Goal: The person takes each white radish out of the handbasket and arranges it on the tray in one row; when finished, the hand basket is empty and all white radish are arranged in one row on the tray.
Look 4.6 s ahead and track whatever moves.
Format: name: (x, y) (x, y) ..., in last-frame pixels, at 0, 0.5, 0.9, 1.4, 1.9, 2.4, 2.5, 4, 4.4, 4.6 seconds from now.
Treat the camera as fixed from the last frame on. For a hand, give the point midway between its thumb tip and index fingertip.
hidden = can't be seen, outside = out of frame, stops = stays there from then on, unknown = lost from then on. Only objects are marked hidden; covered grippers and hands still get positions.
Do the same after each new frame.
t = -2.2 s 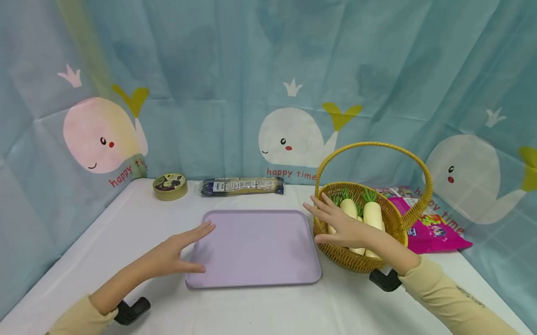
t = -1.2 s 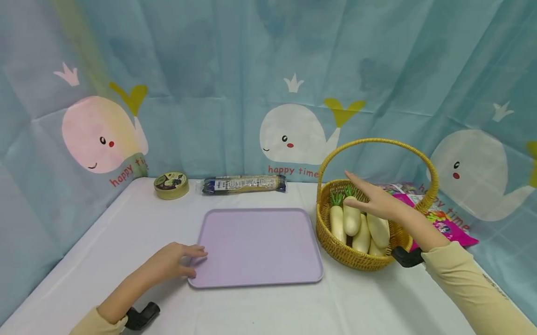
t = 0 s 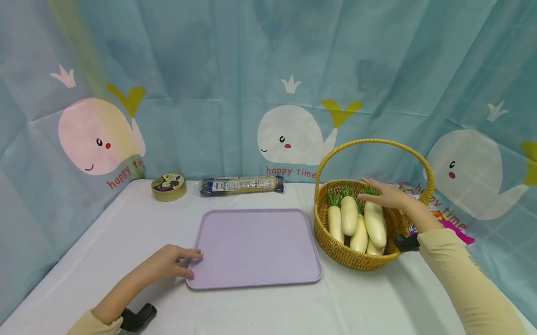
white radish with green top: (375, 223) (375, 223) (375, 223) (374, 224) (375, 224) (375, 218) (375, 217) (350, 237) (334, 246) (325, 247)
right hand: (357, 187) (356, 198) (357, 202) (358, 208) (359, 207) (361, 199) (361, 197) (335, 206) (320, 211) (312, 211)

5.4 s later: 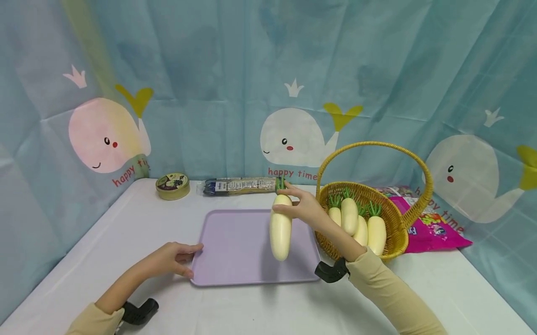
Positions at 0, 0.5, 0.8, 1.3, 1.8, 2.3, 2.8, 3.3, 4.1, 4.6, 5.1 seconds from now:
white radish with green top: (281, 227) (261, 224) (248, 225) (235, 223) (224, 227) (217, 240) (214, 245) (212, 250) (218, 253) (212, 252) (213, 253)
right hand: (269, 199) (251, 196) (239, 199) (227, 197) (215, 204) (208, 217) (203, 224) (200, 229) stops

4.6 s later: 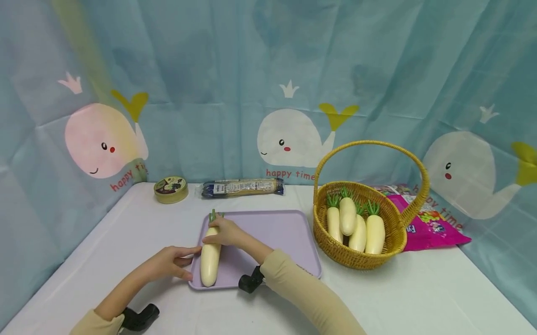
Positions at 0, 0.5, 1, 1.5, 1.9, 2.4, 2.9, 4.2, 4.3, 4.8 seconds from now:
right hand: (198, 234) (201, 232) (214, 225) (251, 211) (285, 188) (325, 171) (336, 178) (335, 201) stops

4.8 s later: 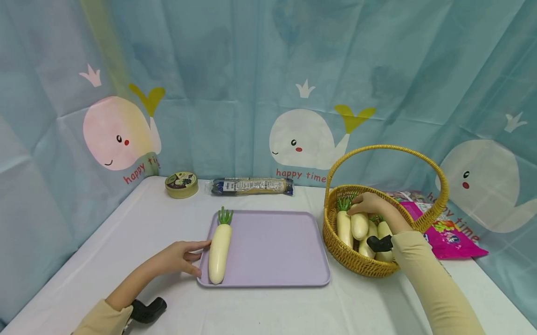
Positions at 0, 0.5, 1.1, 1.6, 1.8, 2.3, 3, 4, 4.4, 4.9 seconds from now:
white radish with green top: (359, 221) (359, 221) (358, 215) (356, 211) (356, 210) (355, 220) (346, 233) (301, 239) (286, 238) (264, 239)
right hand: (347, 209) (346, 207) (345, 198) (346, 190) (347, 189) (345, 196) (335, 207) (289, 212) (273, 213) (252, 215)

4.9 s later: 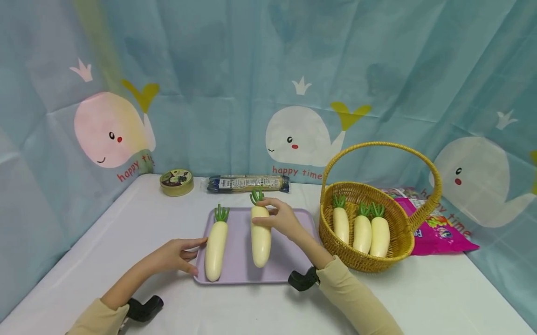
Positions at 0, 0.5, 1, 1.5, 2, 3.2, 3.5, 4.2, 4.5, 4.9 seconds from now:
white radish with green top: (261, 236) (244, 246) (244, 250) (244, 251) (247, 252) (241, 251) stops
right hand: (249, 212) (230, 225) (229, 231) (228, 231) (234, 234) (231, 234) (233, 234) (240, 228) (251, 221) (282, 190)

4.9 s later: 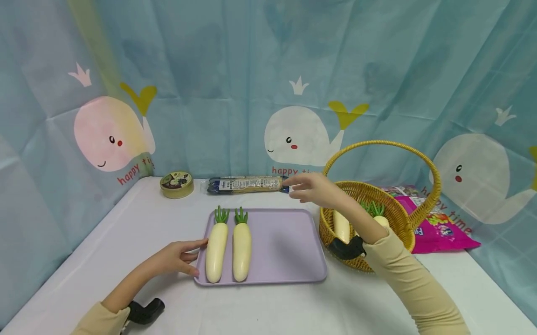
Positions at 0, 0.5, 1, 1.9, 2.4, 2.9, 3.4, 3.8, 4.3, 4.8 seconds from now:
right hand: (281, 191) (329, 176) (329, 177) (330, 198) (329, 204) (329, 209) (329, 211) (331, 212) (331, 208) (332, 205)

